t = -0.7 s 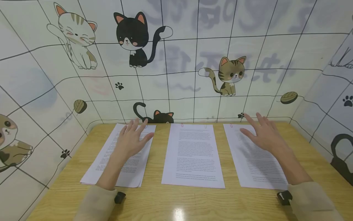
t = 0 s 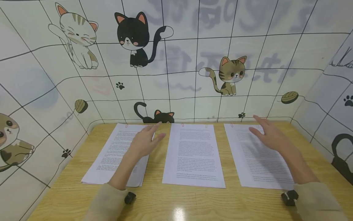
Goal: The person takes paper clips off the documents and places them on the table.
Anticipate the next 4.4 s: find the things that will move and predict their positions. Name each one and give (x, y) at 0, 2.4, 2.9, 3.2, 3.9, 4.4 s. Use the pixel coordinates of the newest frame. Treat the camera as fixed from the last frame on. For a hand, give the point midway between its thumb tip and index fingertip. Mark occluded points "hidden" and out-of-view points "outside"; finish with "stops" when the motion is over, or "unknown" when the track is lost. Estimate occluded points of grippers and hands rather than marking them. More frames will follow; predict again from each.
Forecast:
yellow paper clip: hidden (256, 129) (259, 130) (260, 129) (266, 115) (264, 114)
pink paper clip: (232, 126) (229, 126) (232, 127) (232, 128) (233, 119) (230, 118)
left hand: (165, 128) (227, 149) (228, 148) (230, 150) (231, 145) (236, 141)

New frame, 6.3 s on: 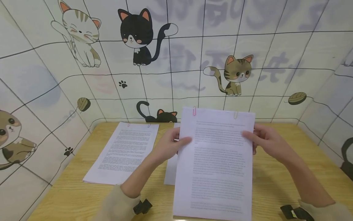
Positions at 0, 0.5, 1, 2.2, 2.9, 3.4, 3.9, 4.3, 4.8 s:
stack of printed white pages: (215, 162) (206, 163) (203, 167) (199, 171) (199, 172) (197, 170) (195, 169) (193, 167) (191, 165)
yellow paper clip: (236, 115) (228, 117) (225, 121) (230, 130) (232, 130) (236, 127) (245, 122) (248, 121) (249, 123)
pink paper clip: (194, 112) (185, 115) (181, 119) (184, 123) (184, 125) (182, 123) (179, 121) (176, 119) (174, 119)
left hand: (193, 138) (186, 138) (183, 140) (182, 143) (182, 145) (180, 143) (177, 141) (175, 140) (173, 138)
right hand: (244, 134) (237, 136) (236, 130) (237, 128) (239, 127) (244, 124) (252, 121) (256, 120) (255, 123)

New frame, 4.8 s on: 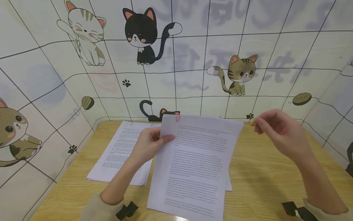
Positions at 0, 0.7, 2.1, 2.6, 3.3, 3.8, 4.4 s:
yellow paper clip: (253, 123) (255, 137) (241, 189) stops
right hand: (260, 123) (258, 135) (241, 184) (241, 178) (246, 147) (252, 127) (244, 122)

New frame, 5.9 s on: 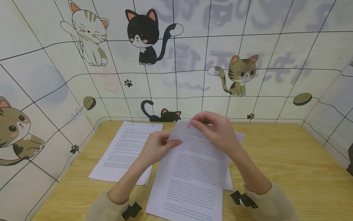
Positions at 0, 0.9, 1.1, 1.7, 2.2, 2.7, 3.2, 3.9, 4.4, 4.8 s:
pink paper clip: (189, 125) (199, 116) (201, 116) (211, 118) (225, 127) (234, 133) (241, 142) (244, 166) (241, 180) (242, 185)
right hand: (194, 124) (204, 115) (206, 114) (215, 117) (228, 124) (236, 129) (244, 139) (244, 163) (242, 176) (243, 182)

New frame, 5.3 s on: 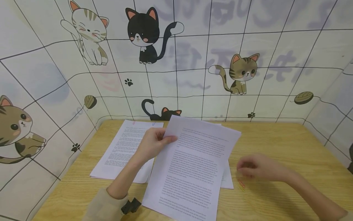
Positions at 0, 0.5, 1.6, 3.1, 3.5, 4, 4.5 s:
stack of printed white pages: (190, 165) (191, 164) (194, 153) (219, 145) (230, 140) (245, 140) (254, 142)
left hand: (179, 139) (178, 139) (173, 129) (186, 137) (197, 134) (211, 134) (224, 134)
right hand: (242, 172) (242, 154) (229, 145) (252, 130) (260, 125) (271, 123) (280, 123)

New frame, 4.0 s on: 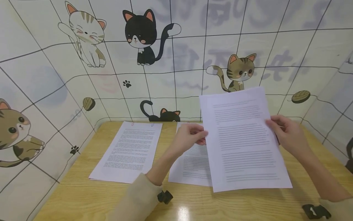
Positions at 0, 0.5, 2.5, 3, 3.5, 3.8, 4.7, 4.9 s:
stack of printed white pages: (243, 140) (252, 142) (272, 155) stops
left hand: (210, 134) (222, 134) (243, 148) (241, 145) (236, 144) (227, 141) (197, 133) (191, 132)
right hand: (268, 122) (278, 122) (296, 142) unknown

